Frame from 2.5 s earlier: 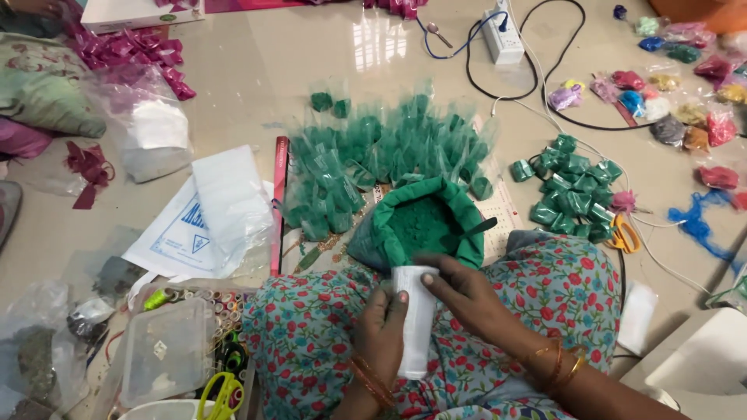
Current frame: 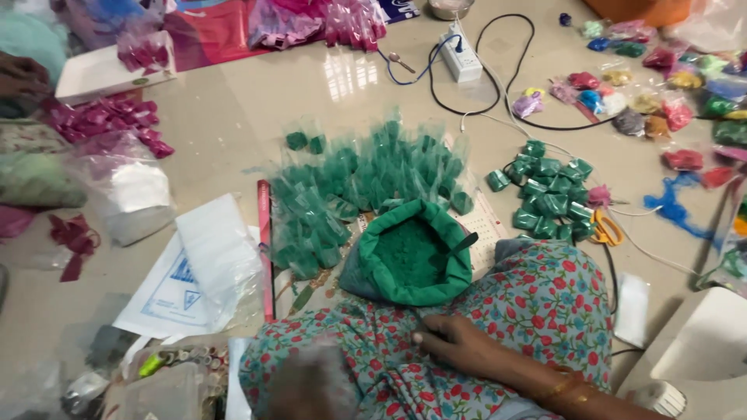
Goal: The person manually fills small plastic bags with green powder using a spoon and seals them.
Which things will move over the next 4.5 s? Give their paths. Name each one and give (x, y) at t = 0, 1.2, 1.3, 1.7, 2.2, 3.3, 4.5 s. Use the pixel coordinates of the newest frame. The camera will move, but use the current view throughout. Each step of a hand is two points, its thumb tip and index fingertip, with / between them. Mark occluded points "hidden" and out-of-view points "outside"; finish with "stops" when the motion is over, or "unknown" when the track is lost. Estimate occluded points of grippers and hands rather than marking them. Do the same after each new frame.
small clear plastic bag: hidden (404, 349) (414, 334) (421, 313) (419, 319) (404, 340) (401, 346)
right hand: (416, 341)/(427, 349) (417, 379)/(422, 364) (418, 381)/(419, 366) (420, 376)/(419, 361) (421, 371)/(423, 355) (438, 392)/(437, 380) (432, 390)/(394, 343)

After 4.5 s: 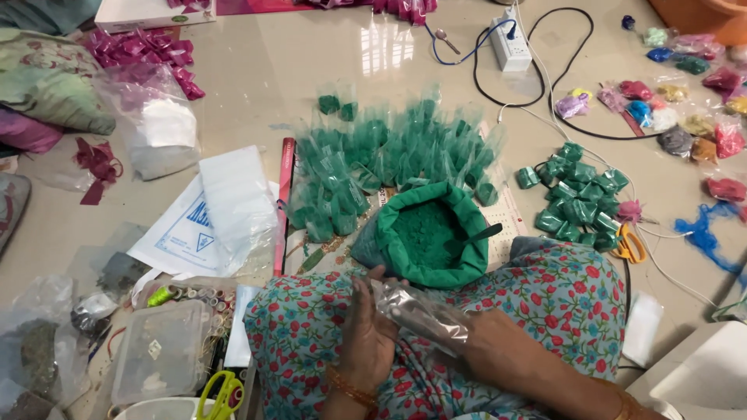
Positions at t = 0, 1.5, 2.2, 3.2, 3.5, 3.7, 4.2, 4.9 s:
small clear plastic bag: (420, 315) (422, 315) (412, 309) (377, 289) (361, 276) (355, 272) (359, 269) (388, 240)
metal spoon: (482, 236) (482, 236) (482, 236) (474, 235) (468, 229) (463, 214) (442, 223) (472, 211)
left hand: (349, 286)/(377, 269) (368, 290)/(382, 274) (342, 293)/(373, 271) (329, 291)/(369, 280) (324, 291)/(352, 278) (321, 291)/(354, 278) (324, 284)/(350, 271) (349, 246)/(365, 241)
right hand: (443, 363)/(413, 312) (477, 332)/(441, 314) (438, 367)/(415, 313) (480, 241)/(480, 221) (475, 231)/(472, 216) (470, 208)/(470, 201) (460, 215)/(456, 214) (511, 202)/(502, 202)

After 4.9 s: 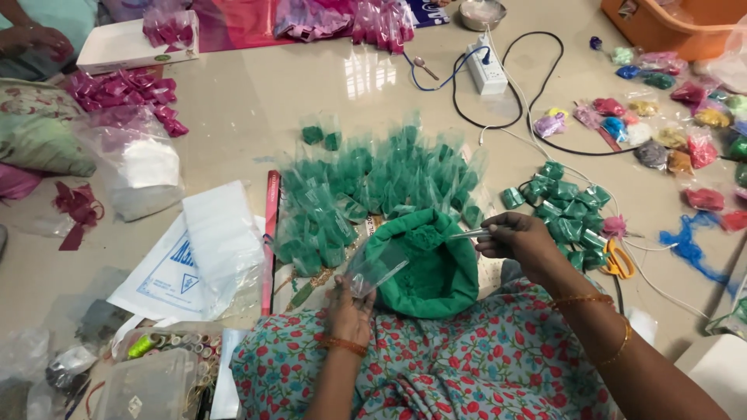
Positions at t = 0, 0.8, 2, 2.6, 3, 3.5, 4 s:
small clear plastic bag: (376, 270) (424, 252) (412, 270) (505, 201) (481, 235) (479, 235) (463, 217)
metal spoon: (458, 236) (449, 244) hidden (449, 265) stops
left hand: (336, 279)/(352, 272) (387, 261)/(391, 255) (395, 276)/(394, 260) (292, 336)/(260, 321) (289, 340)/(261, 329) stops
right hand: (494, 226)/(486, 227) (476, 232)/(469, 229) (425, 275)/(428, 265) (517, 199)/(510, 195) (493, 220)/(496, 211) (480, 227)/(497, 236) (484, 209)/(476, 196)

